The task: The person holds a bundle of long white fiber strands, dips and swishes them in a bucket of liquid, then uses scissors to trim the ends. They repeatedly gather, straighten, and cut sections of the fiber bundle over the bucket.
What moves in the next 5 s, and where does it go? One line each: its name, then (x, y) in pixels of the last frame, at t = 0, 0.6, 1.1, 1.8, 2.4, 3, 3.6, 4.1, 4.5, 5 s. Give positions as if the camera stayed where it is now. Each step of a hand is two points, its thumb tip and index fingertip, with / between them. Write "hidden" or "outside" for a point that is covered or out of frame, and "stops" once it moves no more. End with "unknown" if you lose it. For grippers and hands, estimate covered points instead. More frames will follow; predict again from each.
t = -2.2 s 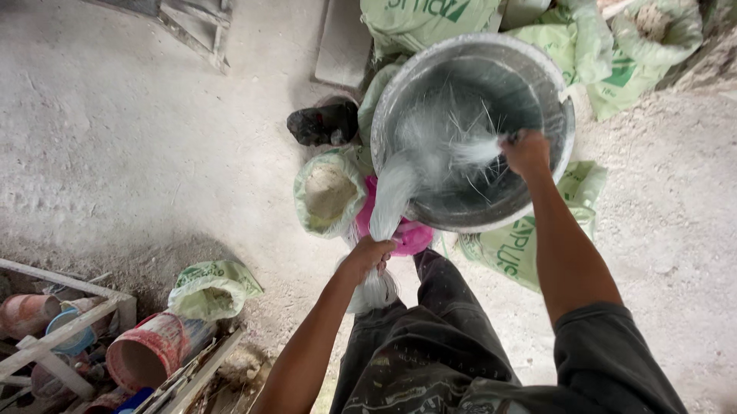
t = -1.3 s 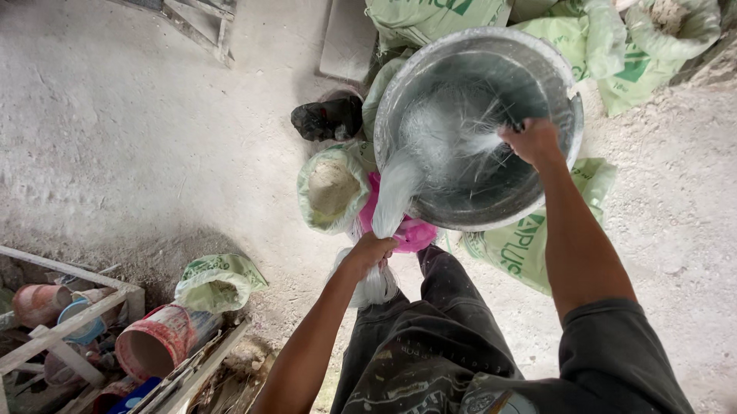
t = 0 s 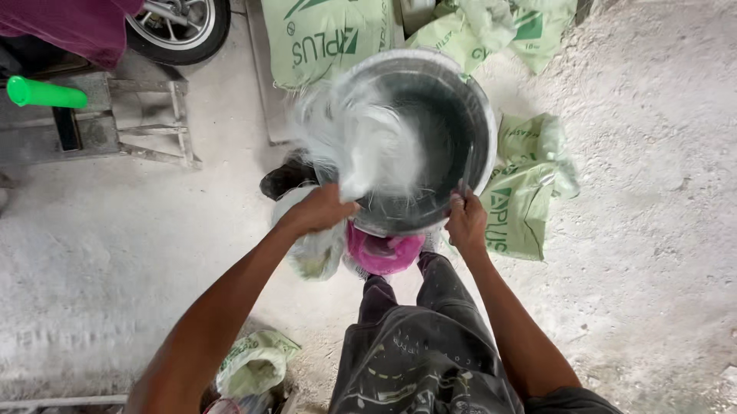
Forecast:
bundle of white fiber strands: (359, 167) (348, 163) (271, 135) (278, 192) (338, 205) (324, 214) (304, 209) (311, 222) (317, 205) (299, 204)
dark-handled cutting blade: (465, 184) (465, 213) (466, 237) (324, 206) (298, 257) (228, 219) (194, 116) (236, 121) (238, 99) hidden
left hand: (350, 200)/(339, 180) (340, 198)/(327, 198) (276, 176)/(265, 177) (248, 303)/(266, 254) (295, 286)/(317, 228) (234, 224)/(300, 187) (301, 177)/(271, 106) (302, 160)/(302, 167) (295, 150)/(296, 160) (270, 158)/(277, 164)
right hand: (459, 193)/(458, 187) (324, 183)/(319, 175) (462, 215)/(449, 212) (350, 228)/(285, 141) (312, 251)/(257, 204) (320, 240)/(268, 207) (262, 133)/(207, 121) (302, 123)/(281, 74) (290, 124)/(291, 103) (249, 162)/(261, 150)

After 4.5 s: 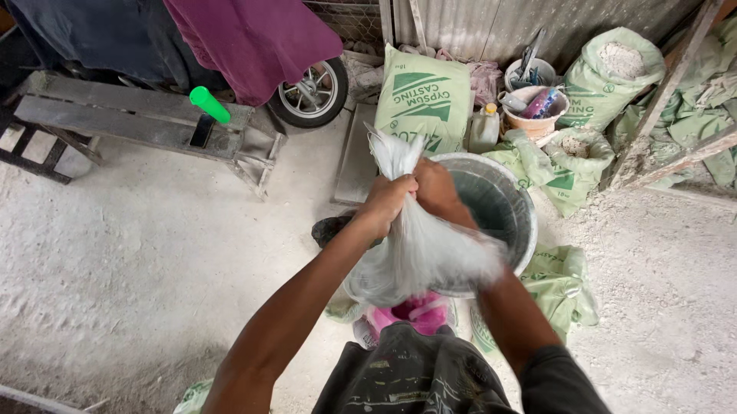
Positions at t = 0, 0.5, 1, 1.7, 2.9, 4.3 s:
bundle of white fiber strands: (410, 230) (386, 231) (398, 242) (379, 250) (419, 179) (403, 258)
dark-handled cutting blade: (386, 144) hidden hidden (434, 97) hidden (489, 197)
left hand: (411, 186)/(409, 193) (383, 190)/(383, 197) (387, 209)/(386, 214) (380, 219)/(380, 223) (377, 164)/(440, 154) (397, 301)/(396, 305)
right hand: (413, 169)/(416, 158) (369, 187)/(378, 183) (392, 147)/(399, 152) (423, 129)/(441, 127) (414, 40)/(426, 22) (464, 202)/(478, 195)

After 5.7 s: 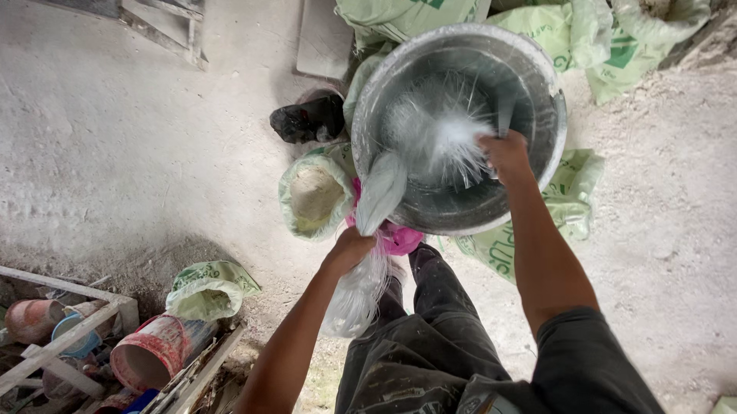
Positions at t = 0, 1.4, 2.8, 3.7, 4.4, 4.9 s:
bundle of white fiber strands: (381, 198) (378, 183) (372, 180) (435, 145) (436, 274) (439, 243)
dark-handled cutting blade: (504, 124) (520, 113) (475, 133) (437, 234) (442, 309) (390, 141)
left hand: (375, 238)/(372, 240) (381, 215)/(379, 215) (369, 202)/(353, 191) (396, 195)/(408, 159) (343, 336)/(350, 303) (408, 188)/(407, 191)
right hand: (474, 129)/(479, 132) (477, 118)/(483, 133) (463, 129)/(471, 120) (470, 254)/(419, 215) (486, 339)/(451, 265) (425, 201)/(407, 163)

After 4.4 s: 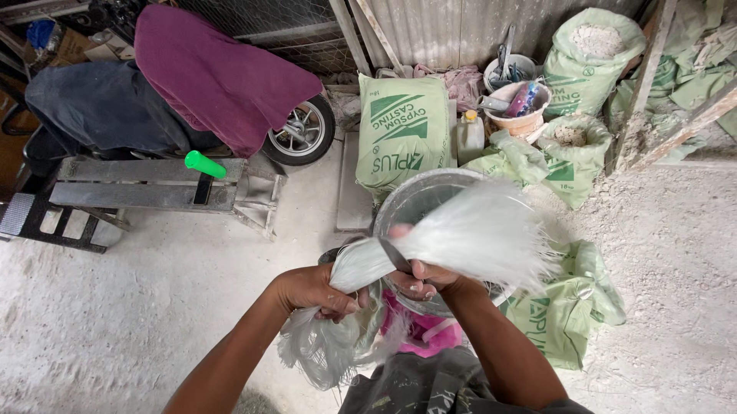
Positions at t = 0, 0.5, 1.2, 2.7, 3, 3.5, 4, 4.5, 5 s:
bundle of white fiber strands: (397, 253) (414, 263) (406, 228) (402, 269) (402, 276) (411, 271) (410, 287) (409, 269) (392, 266)
dark-handled cutting blade: (396, 258) (369, 203) hidden (354, 196) (368, 199) (362, 187) (432, 232) (499, 277) (533, 303)
left hand: (355, 310)/(362, 302) (386, 230)/(394, 244) (366, 251)/(372, 250) (399, 236)/(402, 236) (399, 236)/(402, 245) (404, 234)/(407, 244) (417, 257)/(417, 264) (422, 237)/(414, 246) (414, 240)/(405, 252)
right hand: (424, 272)/(394, 234) (397, 236)/(377, 209) (430, 224)/(424, 185) (395, 220)/(363, 198) (400, 205)/(396, 175) (409, 212)/(411, 209) (410, 234)/(414, 233) (496, 268)/(496, 296) (517, 311)/(517, 312)

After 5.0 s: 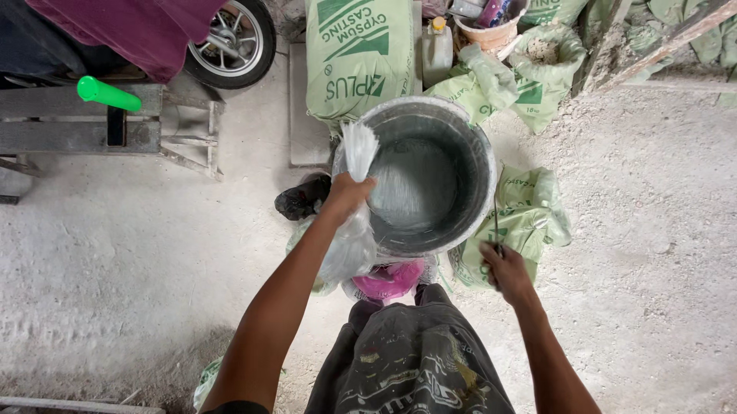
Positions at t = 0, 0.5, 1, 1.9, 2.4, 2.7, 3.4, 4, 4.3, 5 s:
bundle of white fiber strands: (355, 207) (383, 179) (350, 217) (352, 212) (305, 205) (329, 191) (337, 213) (336, 204) (350, 214) (356, 242)
dark-handled cutting blade: (497, 236) (397, 111) (392, 131) (391, 236) (400, 265) (390, 217) (352, 147) (395, 246) (385, 241) hidden
left hand: (378, 177)/(369, 190) (394, 199)/(377, 189) (376, 189)/(381, 188) (367, 187)/(375, 195) (302, 166)/(320, 176) (347, 176)/(323, 162) (357, 195)/(360, 192) (349, 172)/(355, 171) (367, 194)/(368, 186) (372, 246)/(375, 229)
right hand: (482, 245)/(481, 244) (374, 168)/(377, 168) (366, 169)/(381, 118) (401, 250)/(409, 251) (408, 283)/(422, 264) (356, 255)/(399, 194) (355, 210)/(367, 173) (410, 273)/(413, 262) (393, 249)/(395, 243) (377, 241)/(371, 229)

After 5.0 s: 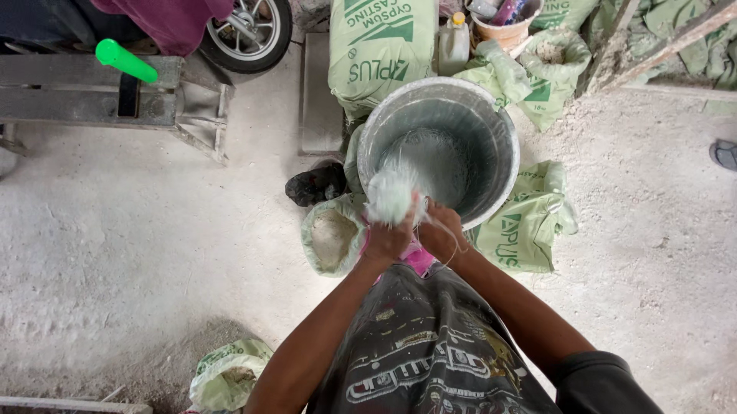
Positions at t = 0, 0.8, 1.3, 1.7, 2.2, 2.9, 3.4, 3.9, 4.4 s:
bundle of white fiber strands: (394, 207) (361, 223) (348, 197) (359, 191) (355, 171) (358, 149) (371, 164) (346, 171) (380, 130)
dark-handled cutting blade: hidden hidden (451, 221) (454, 211) (481, 174) (414, 214) (452, 179) (490, 144) (401, 35)
left hand: (410, 212)/(414, 193) (341, 195)/(353, 206) (282, 159)/(291, 166) (298, 153)/(307, 163) (287, 146)/(301, 156) (308, 107)/(315, 108) (364, 140)/(360, 136) (330, 124)/(331, 126) (411, 118)/(400, 127)
right hand: (410, 210)/(406, 197) (421, 255)/(422, 240) (462, 238)/(458, 220) (465, 220)/(471, 225) (483, 196)/(495, 178) (418, 228)/(419, 209) (403, 208)/(408, 204) (450, 181)/(494, 140) (370, 120)/(420, 34)

